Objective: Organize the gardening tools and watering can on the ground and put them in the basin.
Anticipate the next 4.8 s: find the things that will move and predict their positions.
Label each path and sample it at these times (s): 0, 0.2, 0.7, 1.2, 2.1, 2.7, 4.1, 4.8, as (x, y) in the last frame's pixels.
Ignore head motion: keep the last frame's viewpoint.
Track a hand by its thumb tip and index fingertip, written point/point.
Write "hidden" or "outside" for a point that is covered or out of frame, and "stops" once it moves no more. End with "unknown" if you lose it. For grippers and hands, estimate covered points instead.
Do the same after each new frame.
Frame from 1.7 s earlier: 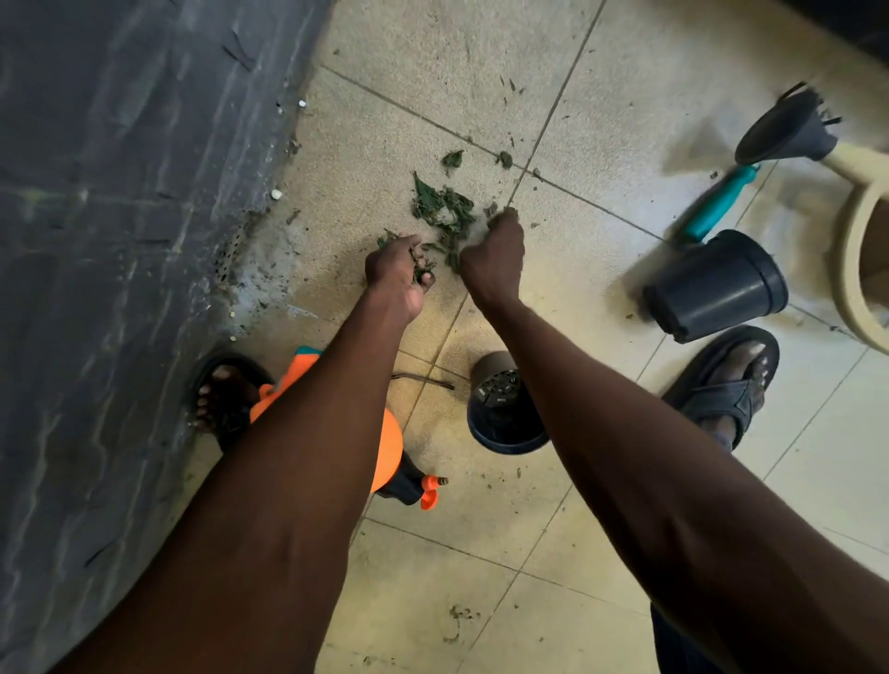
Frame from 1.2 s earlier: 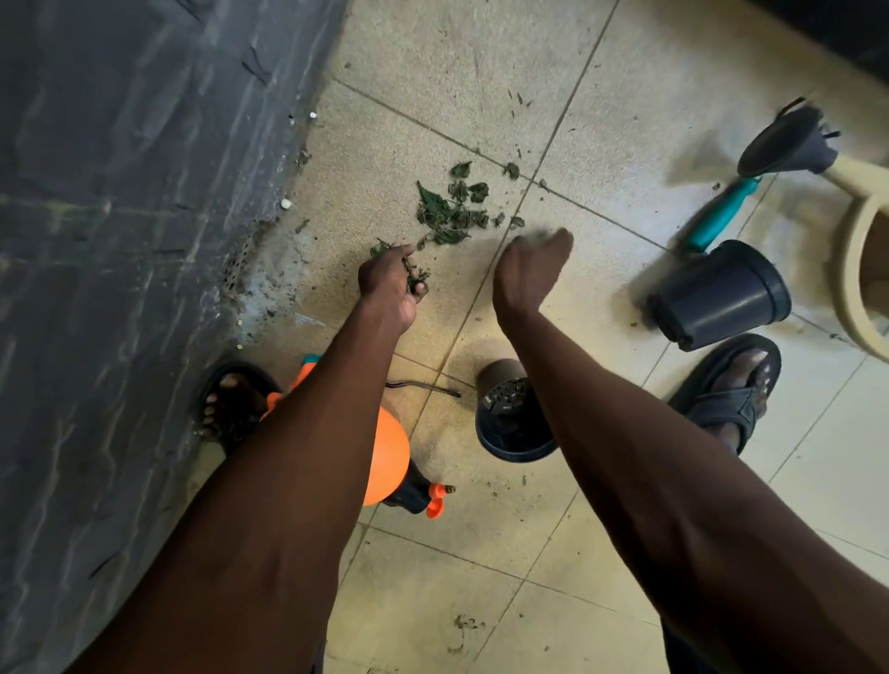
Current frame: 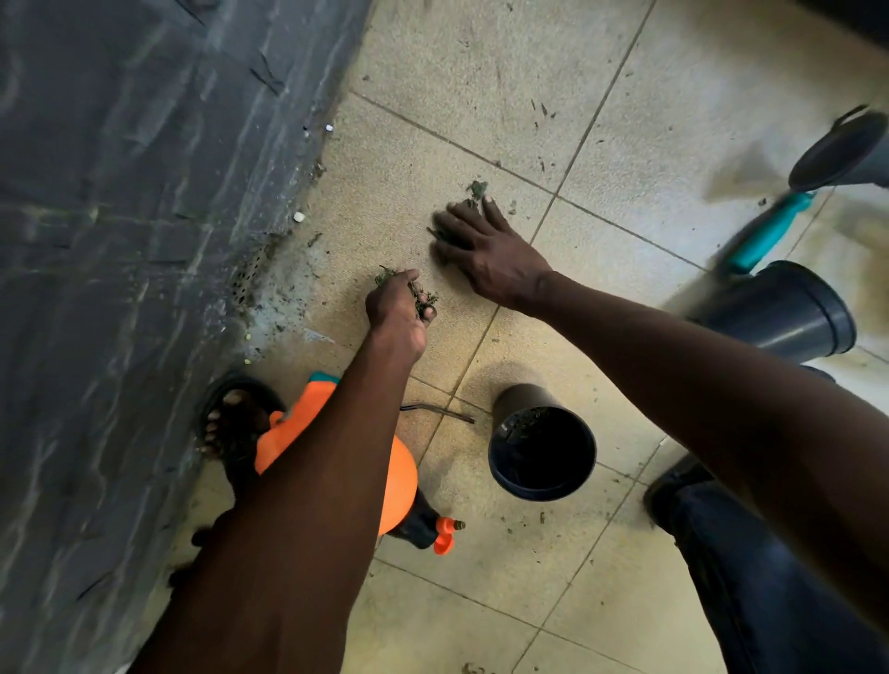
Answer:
bunch of green leaf scraps: (418, 295) (428, 304) (456, 292) (469, 275) (423, 257) (440, 307) (458, 294) (487, 315)
left hand: (421, 281)/(421, 280) (430, 287)/(429, 285) (451, 265)/(458, 267) (467, 229)/(499, 256) (414, 218)/(426, 233) (426, 275)/(440, 287) (452, 259)/(466, 272) (480, 282)/(494, 296)
right hand: (456, 263)/(436, 241) (476, 277)/(448, 241) (533, 230)/(510, 215) (481, 267)/(463, 269) (448, 214)/(481, 157) (526, 282)/(492, 258) (502, 302)/(506, 253) (574, 275)/(570, 264)

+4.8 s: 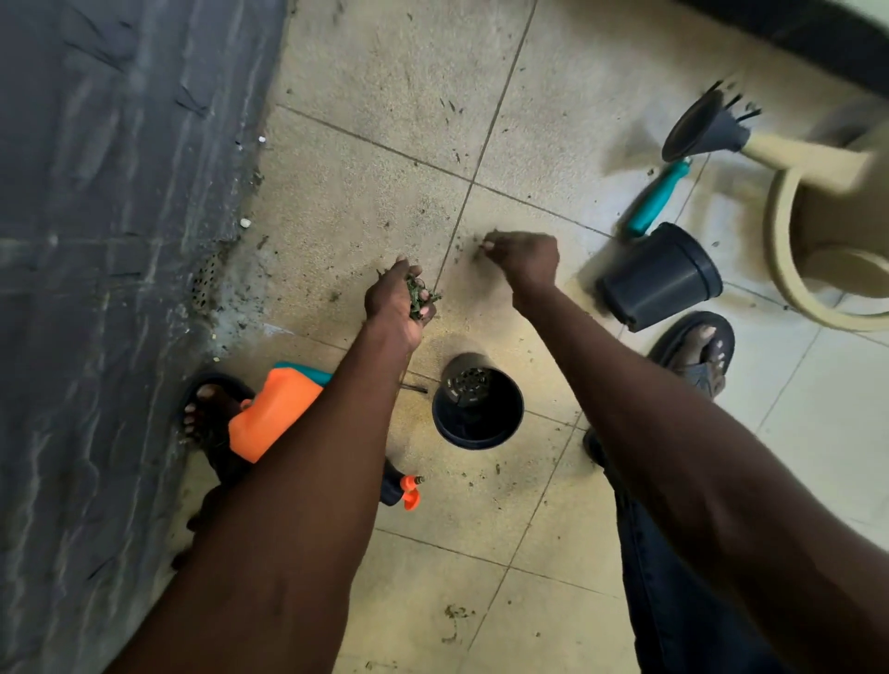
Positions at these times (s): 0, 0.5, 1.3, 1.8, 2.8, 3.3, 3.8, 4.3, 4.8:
bunch of green leaf scraps: (418, 293) (568, 326) hidden hidden hidden outside outside outside hidden
left hand: (409, 265)/(421, 276) (565, 258)/(593, 287) unknown
right hand: (492, 251)/(488, 241) (682, 289)/(696, 269) unknown

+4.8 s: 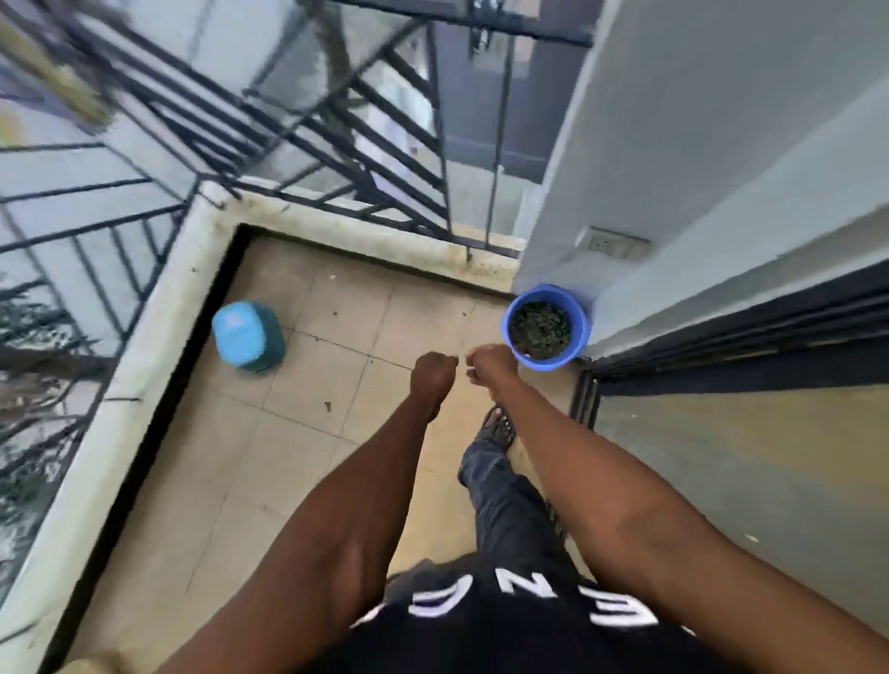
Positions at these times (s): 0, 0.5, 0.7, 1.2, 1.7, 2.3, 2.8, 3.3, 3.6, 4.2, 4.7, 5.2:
beige watering can: outside outside outside outside outside outside outside outside outside outside (193, 654) (356, 384)
left hand: (452, 358)/(451, 371) outside outside outside outside outside outside outside outside outside (125, 640)/(127, 630) (284, 405)/(285, 396)
right hand: (472, 357)/(470, 354) (238, 657)/(255, 635) outside outside outside outside outside outside outside outside (216, 643)/(244, 613) (381, 383)/(397, 380)

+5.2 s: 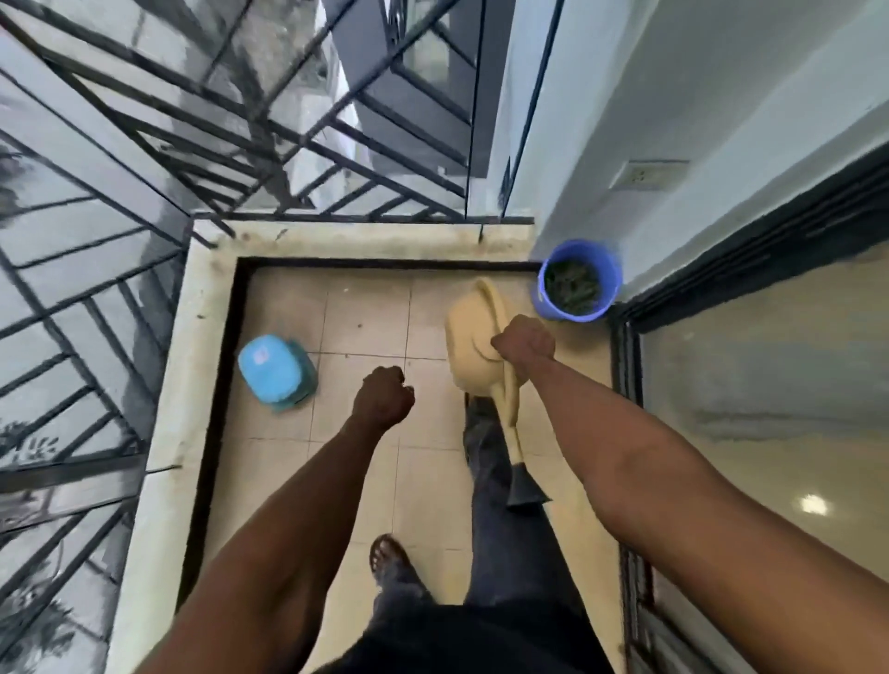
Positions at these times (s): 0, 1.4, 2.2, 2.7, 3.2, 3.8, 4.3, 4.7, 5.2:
beige watering can: (481, 345) (492, 294) stops
left hand: (407, 388)/(399, 382) (463, 305)/(455, 306) outside outside outside outside outside outside outside
right hand: (499, 340)/(509, 336) (502, 288)/(503, 291) (326, 652)/(324, 636) outside outside outside outside outside outside

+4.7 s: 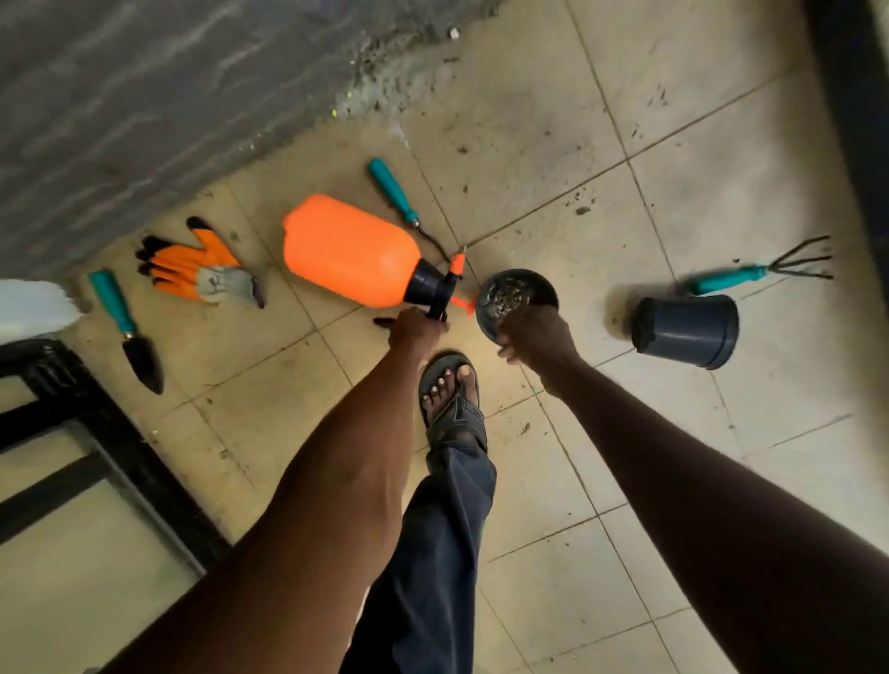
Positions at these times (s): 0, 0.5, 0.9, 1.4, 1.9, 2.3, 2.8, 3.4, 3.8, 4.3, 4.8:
orange pump sprayer: (361, 256) (424, 496) outside outside outside outside outside outside outside stops
left hand: (453, 334)/(436, 337) (558, 666)/(509, 579) unknown
right hand: (509, 328)/(504, 336) outside outside outside outside outside outside outside outside outside outside

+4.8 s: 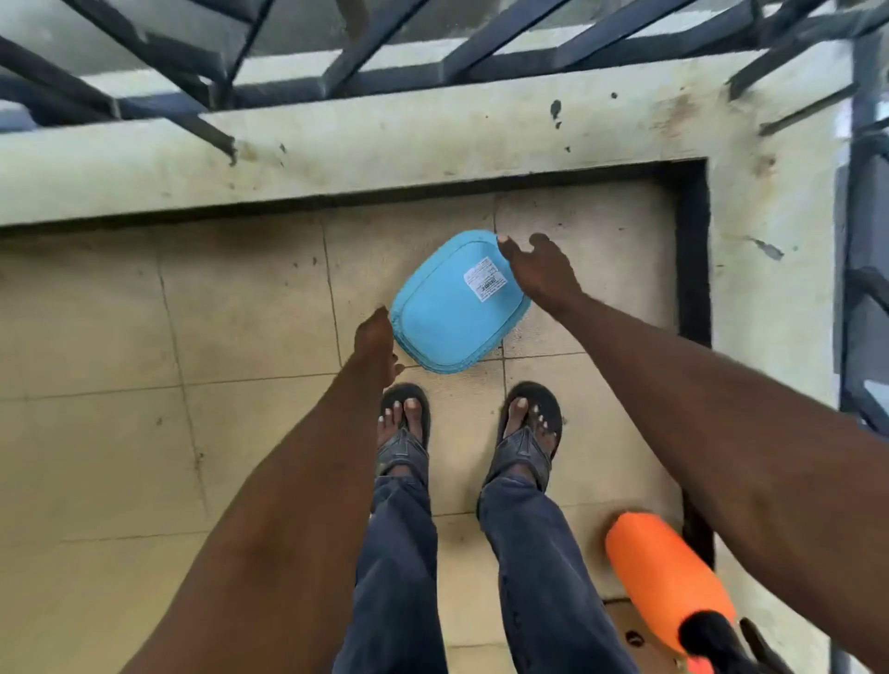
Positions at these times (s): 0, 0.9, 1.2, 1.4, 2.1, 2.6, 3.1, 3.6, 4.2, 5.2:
light blue plastic basin: (460, 302) (510, 237) (518, 252) (529, 254) (529, 254) hidden hidden hidden hidden hidden
left hand: (389, 306)/(399, 325) (444, 255)/(450, 262) (460, 274)/(459, 282) (479, 283)/(466, 296) unknown
right hand: (503, 234)/(532, 240) (580, 226)/(565, 247) (576, 249)/(575, 273) (547, 288)/(557, 311) unknown

